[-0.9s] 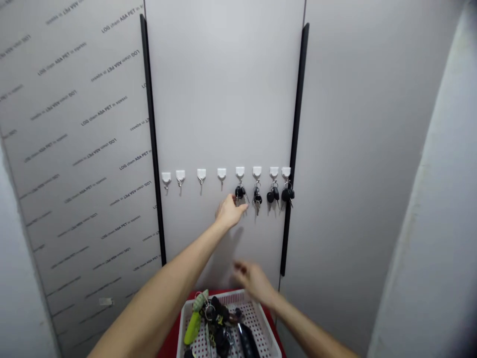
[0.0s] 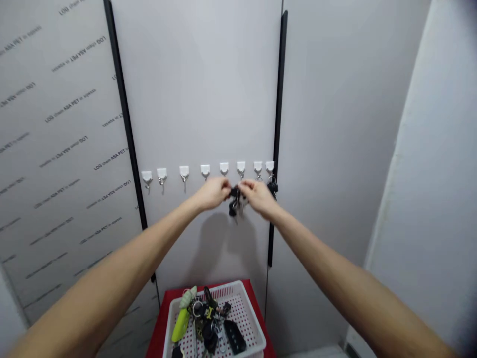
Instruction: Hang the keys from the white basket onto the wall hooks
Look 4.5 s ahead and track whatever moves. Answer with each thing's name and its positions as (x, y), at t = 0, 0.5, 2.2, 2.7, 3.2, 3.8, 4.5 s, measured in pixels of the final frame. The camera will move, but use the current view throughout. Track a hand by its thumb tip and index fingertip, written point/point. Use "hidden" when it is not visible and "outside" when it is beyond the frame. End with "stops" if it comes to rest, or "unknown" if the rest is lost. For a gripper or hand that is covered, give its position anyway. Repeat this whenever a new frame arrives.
bunch of black-headed keys: (257, 190) (257, 190) hidden (264, 164) (264, 175) (264, 182) (255, 152)
key bunch with black fob: (273, 187) (273, 187) hidden (274, 172) (271, 170) (274, 176) (267, 150)
left hand: (227, 194)/(230, 197) (238, 248)/(239, 245) unknown
right hand: (238, 189)/(235, 194) (256, 232)/(252, 230) unknown

